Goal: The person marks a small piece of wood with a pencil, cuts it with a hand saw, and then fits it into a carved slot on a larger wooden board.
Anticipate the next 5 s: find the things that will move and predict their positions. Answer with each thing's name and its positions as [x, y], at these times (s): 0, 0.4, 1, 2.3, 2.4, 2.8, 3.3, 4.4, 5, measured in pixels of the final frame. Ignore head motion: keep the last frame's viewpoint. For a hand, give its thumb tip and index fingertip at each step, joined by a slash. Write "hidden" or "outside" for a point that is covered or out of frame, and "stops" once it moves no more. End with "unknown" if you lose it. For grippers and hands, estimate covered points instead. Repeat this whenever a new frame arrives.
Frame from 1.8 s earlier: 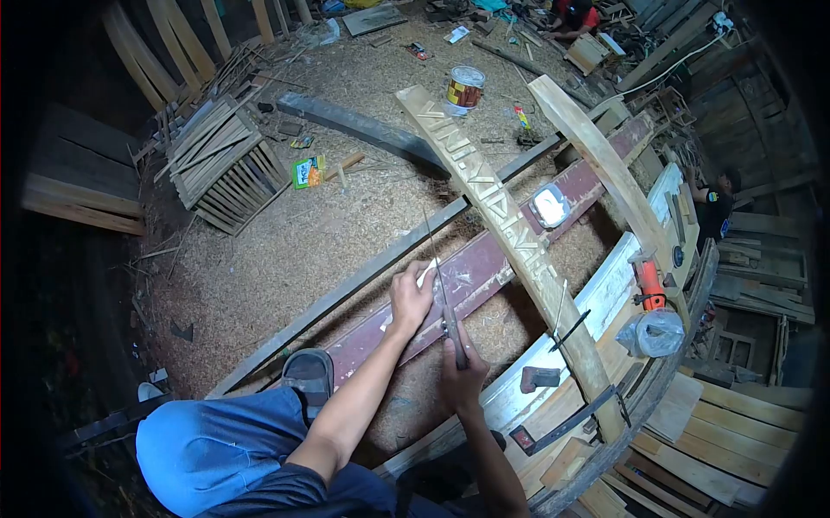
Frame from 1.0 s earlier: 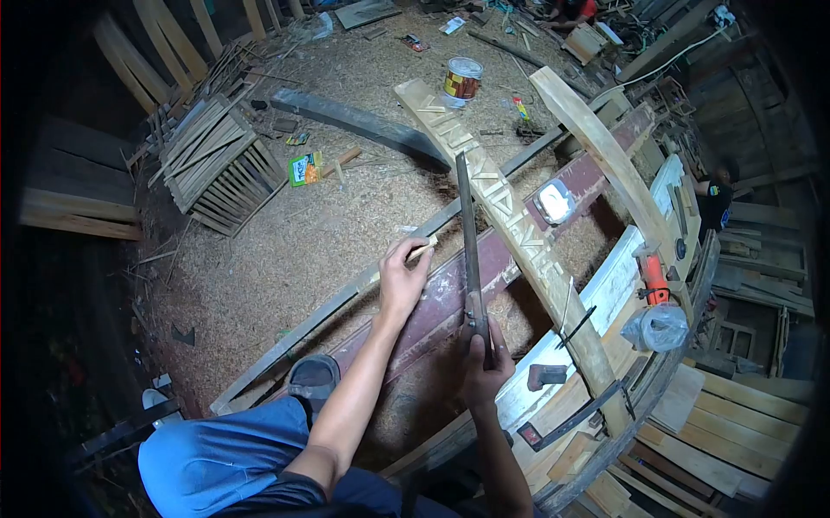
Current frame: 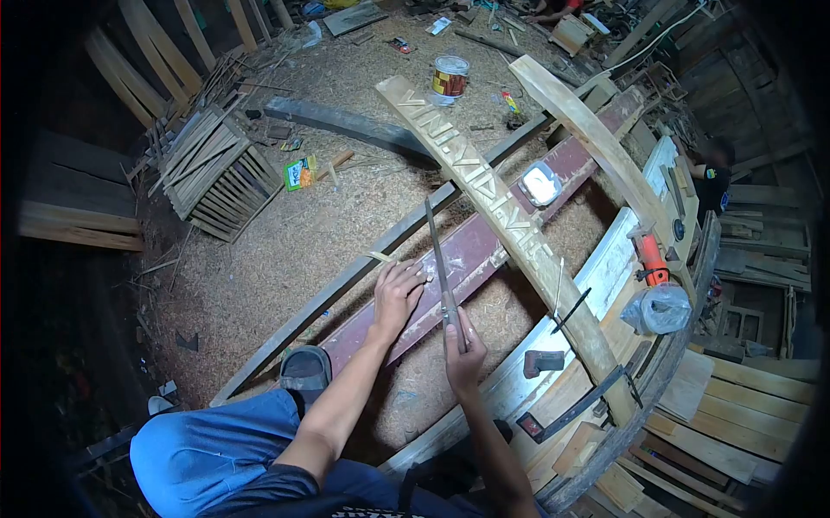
hand saw: [444, 280] [432, 285] [435, 288] [434, 292] [433, 289] [434, 294] [432, 288] stops
left hand: [421, 283]/[424, 274] [423, 281]/[421, 275] [420, 281]/[418, 271] [420, 278]/[412, 261] [420, 278]/[412, 260] [419, 277]/[411, 259] [421, 278]/[414, 259] [418, 279]/[406, 248] [421, 278]/[411, 255]
right hand: [450, 324]/[461, 304] [438, 333]/[449, 310] stops

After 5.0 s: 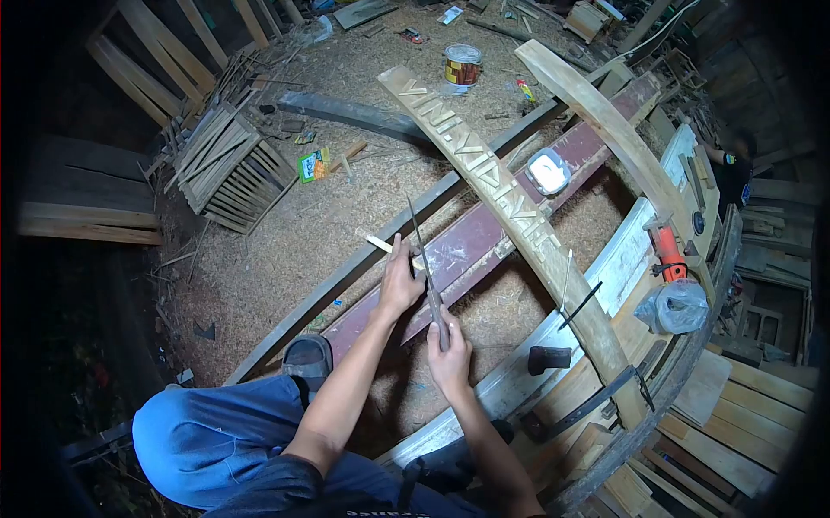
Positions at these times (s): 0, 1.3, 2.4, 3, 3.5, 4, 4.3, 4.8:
hand saw: [429, 277] [431, 284] [430, 278] [431, 275] [433, 290] stops

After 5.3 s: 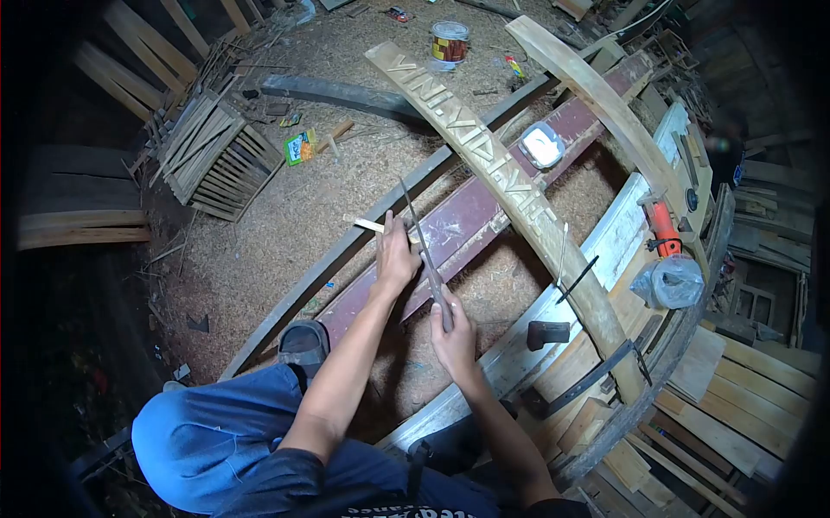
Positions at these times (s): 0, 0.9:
hand saw: [428, 258] [423, 238]
thin pale wood strip: [381, 228] [350, 220]
left hand: [413, 243]/[404, 216] [386, 230]/[380, 222]
right hand: [438, 306]/[445, 285] [428, 289]/[439, 268]

